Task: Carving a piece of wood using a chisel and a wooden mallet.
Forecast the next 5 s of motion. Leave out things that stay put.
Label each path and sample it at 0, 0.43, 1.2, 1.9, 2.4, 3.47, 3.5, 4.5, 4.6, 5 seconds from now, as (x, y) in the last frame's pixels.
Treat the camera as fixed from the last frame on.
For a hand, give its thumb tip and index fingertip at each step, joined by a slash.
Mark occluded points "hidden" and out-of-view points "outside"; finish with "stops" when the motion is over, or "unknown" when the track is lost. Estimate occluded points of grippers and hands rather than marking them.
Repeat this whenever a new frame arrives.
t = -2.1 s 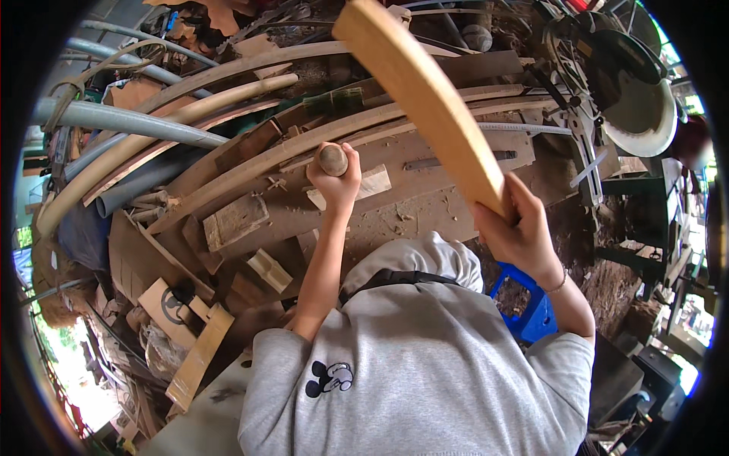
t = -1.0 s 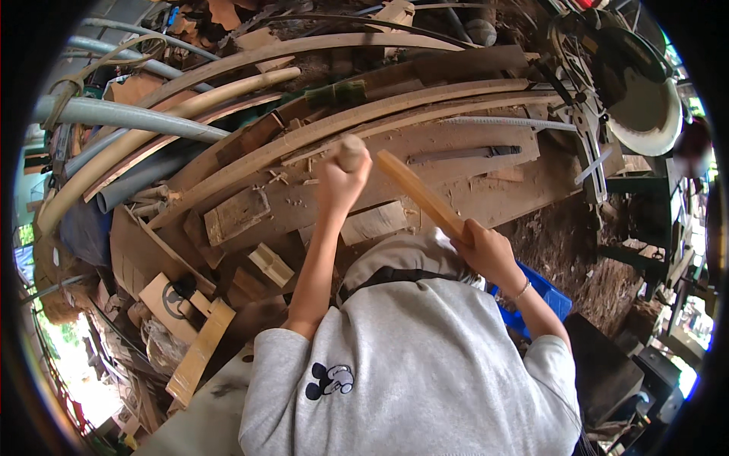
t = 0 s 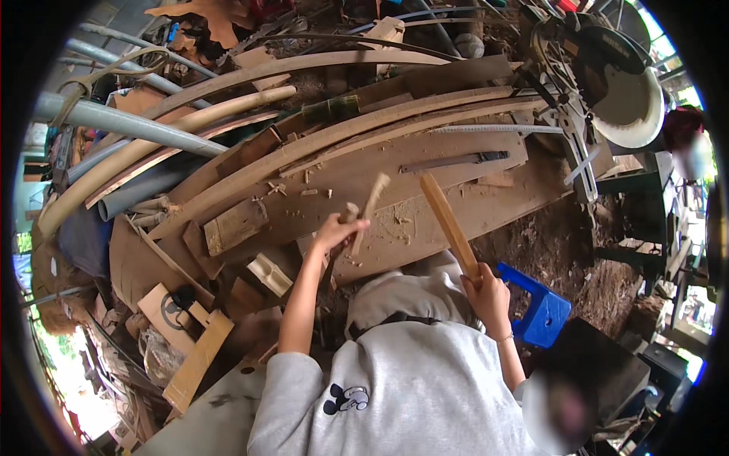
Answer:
long wooden stick mallet: (450, 226) (453, 213) (446, 202) (461, 207) hidden (460, 211) (460, 212) (499, 199) stops
wooden-handled chisel: (345, 223) (343, 190) (346, 195) (341, 169) (333, 175) (339, 155) (337, 158) (396, 161) (394, 167) (385, 176)
small carved wood board: (369, 213) (365, 189) (367, 185) (377, 177) stops
left hand: (365, 224)/(358, 227) (362, 195)/(349, 199) (359, 197)/(347, 195) (360, 166)/(340, 167) (354, 166)/(343, 178) (355, 131)/(347, 146) (352, 133)/(344, 149) (429, 168)/(415, 163) (422, 164)/(409, 158) (403, 162)/(398, 172)
right hand: (465, 280)/(477, 272) (468, 264)/(479, 254) (466, 250)/(477, 238) (477, 254)/(488, 246) unknown

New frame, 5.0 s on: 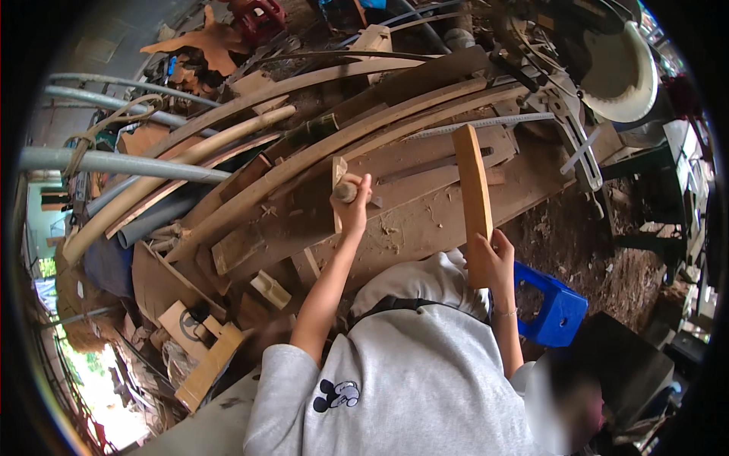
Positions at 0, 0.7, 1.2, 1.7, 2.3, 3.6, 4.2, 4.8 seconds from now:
long wooden stick mallet: (476, 202) (452, 223) stops
wooden-handled chisel: (350, 193) (298, 187) stops
left hand: (365, 177)/(363, 186) (303, 162)/(309, 181) (302, 158)/(308, 176) (306, 158)/(310, 174) (310, 155)/(312, 173) (306, 161)/(309, 179) (308, 162)/(311, 175) (313, 161)/(316, 177)
right hand: (478, 236)/(478, 234) (462, 238)/(452, 243) (455, 240)/(448, 240) (454, 240)/(447, 239) stops

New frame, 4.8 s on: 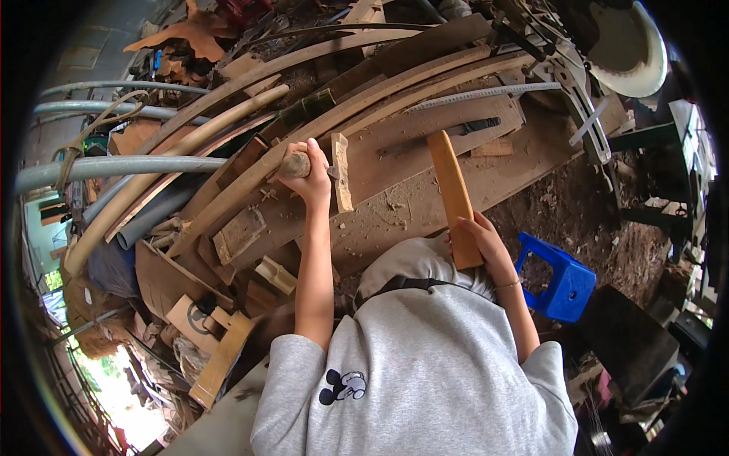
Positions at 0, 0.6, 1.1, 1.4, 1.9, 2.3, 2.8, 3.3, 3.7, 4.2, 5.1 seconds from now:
long wooden stick mallet: (457, 198) (434, 136) (351, 150) (350, 161) (360, 155) (486, 133) (453, 168) (387, 182) (426, 169) (434, 189) (396, 240)
wooden-handled chisel: (302, 166) (304, 158) (311, 156) (314, 160) (330, 166) (354, 169) (312, 203) (277, 285) (309, 275) (279, 212) (329, 240)
small carved wood board: (342, 173) (342, 173) (342, 173) (342, 173) (342, 173) (360, 178) (325, 172) (285, 241) (307, 231) (338, 183) (338, 183)
left hand: (311, 139)/(314, 155) (314, 138)/(315, 152) (319, 134)/(318, 153) (323, 137)/(323, 151) (337, 146)/(336, 154) (370, 174)/(343, 165) (321, 190)/(322, 196) (281, 274)/(284, 270) (294, 255)/(301, 261) (289, 213)/(287, 219) (333, 211)/(332, 223)
right hand: (460, 219)/(455, 212) (463, 218)/(460, 188) (431, 212)/(428, 184) (438, 224)/(435, 194) (447, 227)/(447, 199) (490, 207)/(496, 204) (472, 215)/(474, 214) (443, 213)/(441, 204) (469, 205)/(471, 202) (455, 238)/(455, 236) (422, 254)/(401, 256)

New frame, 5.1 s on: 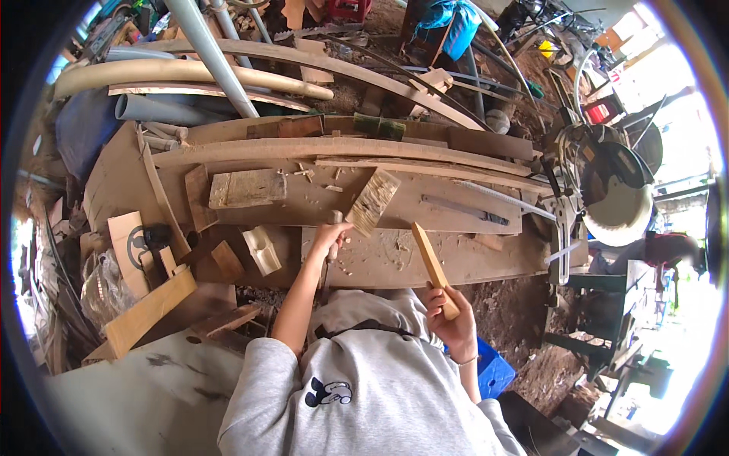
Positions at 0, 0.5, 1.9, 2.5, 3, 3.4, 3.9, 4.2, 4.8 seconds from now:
long wooden stick mallet: (434, 269) (453, 261) (454, 241) (452, 243) (451, 251) stops
wooden-handled chisel: (333, 245) (320, 203) (333, 178) (349, 178) (348, 151) (383, 165) (373, 174) (371, 200) (378, 201)
small carved wood board: (372, 202) (363, 198) (371, 184) (374, 193) (368, 182) (390, 188) (403, 180) (407, 177) (390, 214)
left hand: (353, 223)/(344, 232) (333, 199)/(325, 201) (352, 174)/(346, 183) (370, 178)/(364, 182) (365, 147)/(365, 148) (403, 159)/(398, 164) (394, 148)/(384, 156) (424, 185)/(395, 147) (399, 211)/(389, 196)
right hand: (451, 287)/(431, 283) (475, 272)/(459, 270) (469, 242)/(452, 241) (466, 245)/(450, 242) (464, 252)/(442, 241) (462, 262)/(438, 249) (455, 259)/(432, 249) (453, 255)/(433, 246) (455, 262)/(436, 253)

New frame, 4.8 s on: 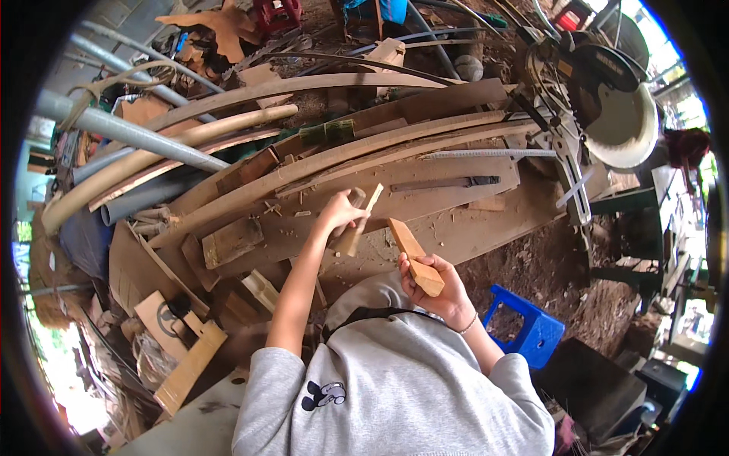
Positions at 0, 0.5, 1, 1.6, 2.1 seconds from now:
wooden-handled chisel: (347, 211) (323, 200) (333, 199) (341, 187) (348, 187)
small carved wood board: (362, 220) (341, 214) (345, 209) (349, 202) (354, 203)
left hand: (370, 213)/(358, 201) (341, 201)/(337, 194) (341, 201)/(336, 185) (351, 189)/(339, 182) (363, 194)/(341, 179)

